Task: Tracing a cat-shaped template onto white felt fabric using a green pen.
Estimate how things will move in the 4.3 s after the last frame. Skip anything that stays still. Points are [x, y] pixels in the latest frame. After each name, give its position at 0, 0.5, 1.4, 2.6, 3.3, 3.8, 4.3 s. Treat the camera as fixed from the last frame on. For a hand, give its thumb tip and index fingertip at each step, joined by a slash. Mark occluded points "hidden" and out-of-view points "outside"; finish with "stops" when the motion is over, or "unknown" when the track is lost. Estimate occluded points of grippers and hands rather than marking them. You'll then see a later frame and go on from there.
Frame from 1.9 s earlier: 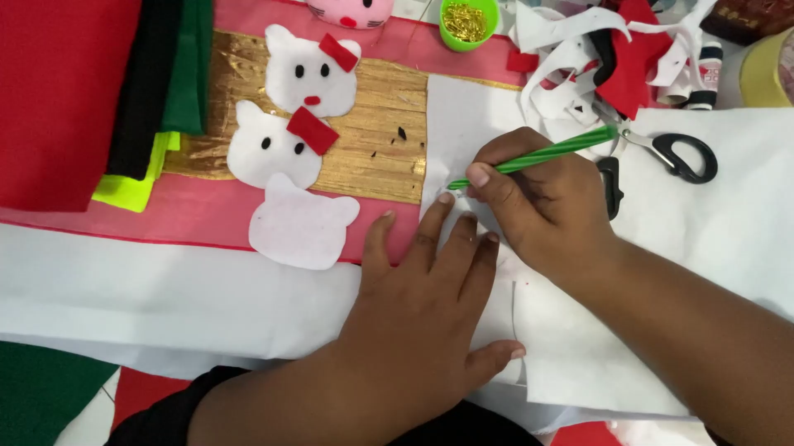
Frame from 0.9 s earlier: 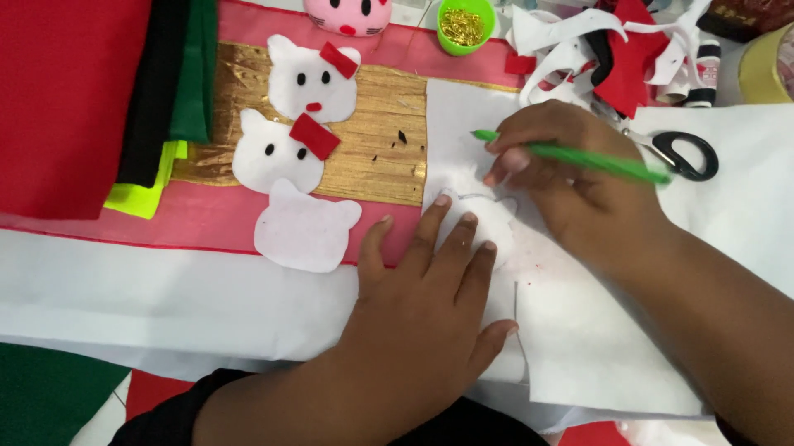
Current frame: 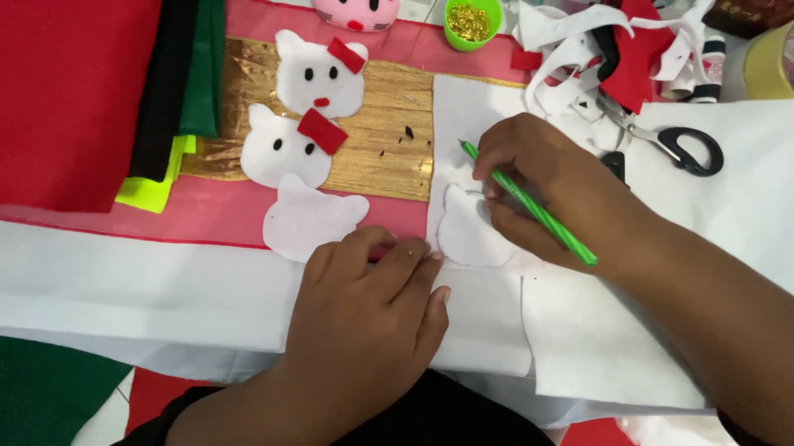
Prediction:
green striped pen: [528, 203] [736, 30] [559, 182] [543, 199] [537, 210] [600, 229] [574, 267]
white cat-shaped template: [478, 227] [639, 126] [480, 224] [477, 224] [478, 224] [472, 221] [472, 221]
left hand: [445, 287]/[438, 258] [439, 282]/[436, 260] [439, 282]/[433, 261] [447, 293]/[476, 250] [458, 299]/[467, 254] [461, 305]/[453, 253] [461, 305]/[451, 248]
right hand: [488, 197]/[479, 177] [679, 100]/[734, 35] [495, 197]/[501, 172] [493, 195]/[491, 179] [504, 258]/[493, 182] [511, 245]/[558, 253] [467, 255]/[543, 262]

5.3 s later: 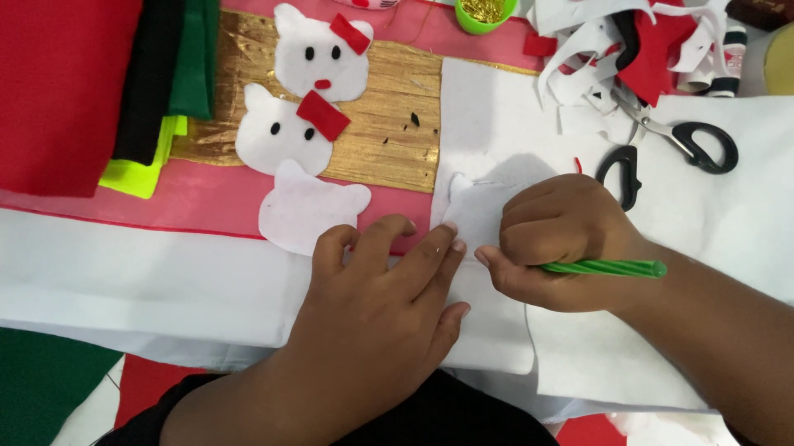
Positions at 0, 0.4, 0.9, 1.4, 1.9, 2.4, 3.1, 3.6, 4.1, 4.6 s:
green striped pen: [577, 266] [573, 267] [568, 266] [568, 266] [568, 264] [584, 223] [548, 218] [537, 215] [531, 247] [524, 238]
left hand: [466, 301]/[458, 244] [465, 303]/[454, 249] [464, 301]/[453, 256] [464, 301]/[453, 256] [465, 303]/[452, 255] [462, 305]/[461, 248] [463, 317]/[458, 255] stops
right hand: [472, 249]/[557, 257] [468, 250]/[550, 259] [461, 249]/[535, 263] [460, 250]/[536, 262] [462, 248]/[542, 262] [520, 210]/[506, 248] [473, 212]/[477, 206] [467, 232]/[461, 224] [466, 243]/[464, 243] [465, 239]/[464, 236]

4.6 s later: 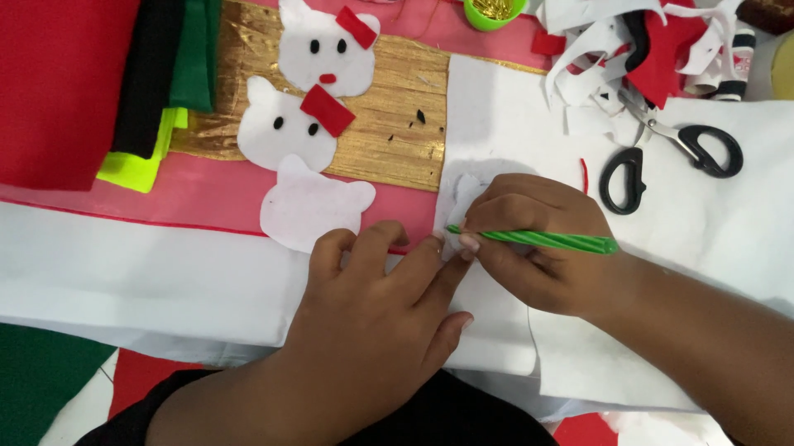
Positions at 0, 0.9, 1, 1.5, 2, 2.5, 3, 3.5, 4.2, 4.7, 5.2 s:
left hand: [468, 315]/[470, 241] [460, 302]/[447, 252] stops
right hand: [472, 238]/[470, 235] [468, 234]/[469, 231] [468, 233]/[469, 233] [467, 237]/[469, 234] [468, 242]/[473, 240] [471, 239]/[474, 239] [468, 240]/[470, 236] [467, 244]/[476, 245] [469, 245]/[478, 249] [470, 243]/[479, 250] [473, 247]/[484, 256]

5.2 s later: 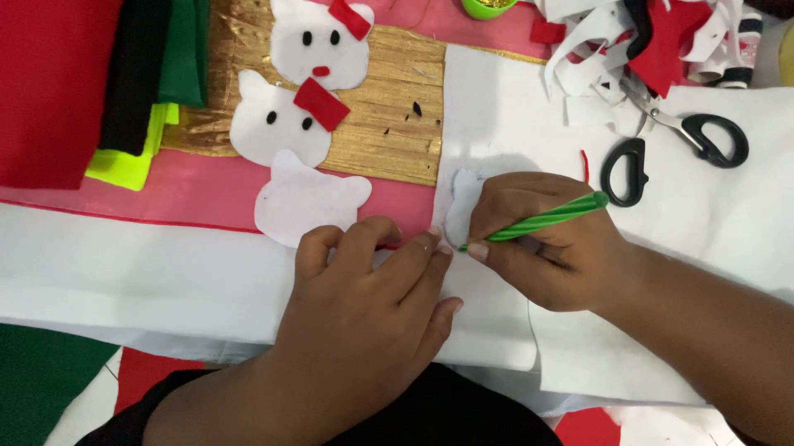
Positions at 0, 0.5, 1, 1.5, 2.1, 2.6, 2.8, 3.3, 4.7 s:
green striped pen: [533, 223] [535, 227] [536, 232] [536, 234] [536, 233] [597, 214] [549, 257] [677, 168] [640, 175]
white cat-shaped template: [468, 204] [468, 204] [468, 204] [468, 204] [468, 204] [468, 204] [490, 219] [606, 116] [578, 100]
left hand: [457, 294]/[445, 249] [456, 294]/[449, 254] [458, 292]/[447, 253] [456, 293]/[449, 252] [460, 292]/[449, 254] [457, 293]/[447, 259] [460, 295]/[449, 260] [459, 299]/[449, 283] [460, 301]/[468, 264]
right hand: [469, 240]/[481, 249] [477, 239]/[489, 255] [480, 243]/[494, 253] [469, 243]/[483, 254] [467, 244]/[480, 250] [531, 180]/[517, 183] [491, 269]/[495, 222] [646, 147]/[620, 117] [594, 137]/[591, 138]

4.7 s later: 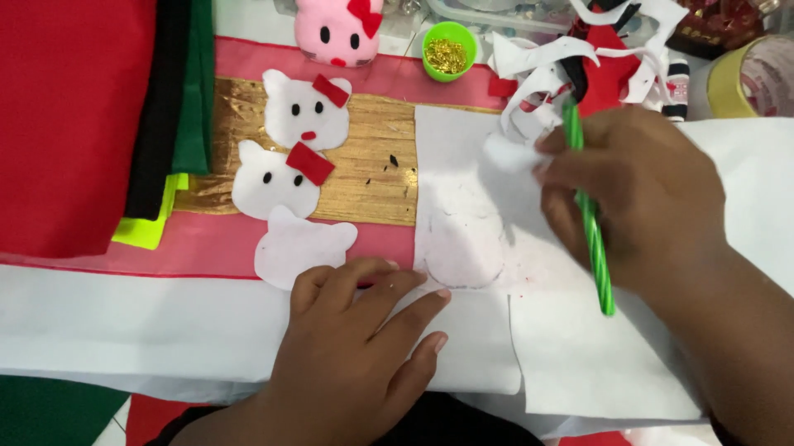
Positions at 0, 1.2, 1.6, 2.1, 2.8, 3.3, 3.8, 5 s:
green striped pen: [589, 208] [616, 181] [648, 101] [638, 98] [662, 46] [684, 176] [562, 270] [524, 149]
white cat-shaped template: [519, 154] [307, 263] [298, 259] [292, 269] [277, 259] [312, 272] [460, 283] [475, 155]
blank white felt cat cutout: [301, 249] [301, 249] [304, 252] [299, 262] [280, 250] [316, 274] [451, 275] [280, 258]
left hand: [437, 332]/[443, 297] [291, 264]/[278, 218] [279, 263]/[291, 186] [275, 265]/[265, 200] [266, 252]/[261, 185] [309, 270]/[280, 287] [459, 307]/[411, 307] [256, 239]/[225, 188]
right hand: [547, 177]/[543, 178] [595, 169]/[582, 152] [659, 103]/[639, 81] [689, 82]/[647, 63] [671, 70]/[693, 48] [628, 132]/[597, 129] [505, 257]/[506, 252] [528, 141]/[506, 137]

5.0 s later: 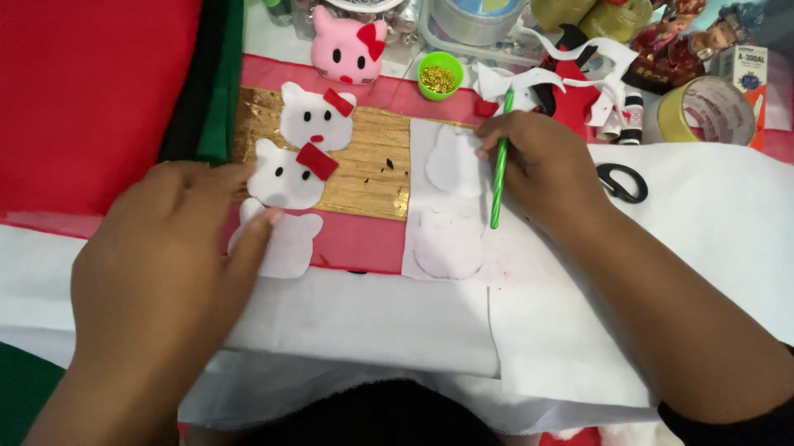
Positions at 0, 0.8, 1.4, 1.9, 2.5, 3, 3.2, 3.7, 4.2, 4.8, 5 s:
green striped pen: [501, 159] [534, 174] [542, 170] [542, 168] [529, 200] [474, 238] [478, 204] [565, 180] [663, 106] [539, 169] [536, 182]
blank white felt cat cutout: [280, 243] [254, 217] stops
left hand: [263, 214]/[240, 171] [380, 200]/[425, 171] [382, 204]/[407, 202] [379, 231]/[423, 202] [436, 242]/[451, 192] [456, 289]/[463, 192] [451, 296]/[470, 188] [453, 281]/[469, 190] [434, 212]/[456, 172] [413, 187]/[449, 190] [414, 191]/[449, 201]
right hand: [505, 152]/[485, 147] [499, 178]/[494, 168] [527, 187]/[520, 157] [546, 166]/[520, 144] [505, 200]/[498, 184] [440, 265]/[441, 227] [445, 239]/[464, 189] [522, 163]/[513, 165] [636, 102]/[608, 84] [482, 191]/[486, 184] [481, 202]/[483, 191]

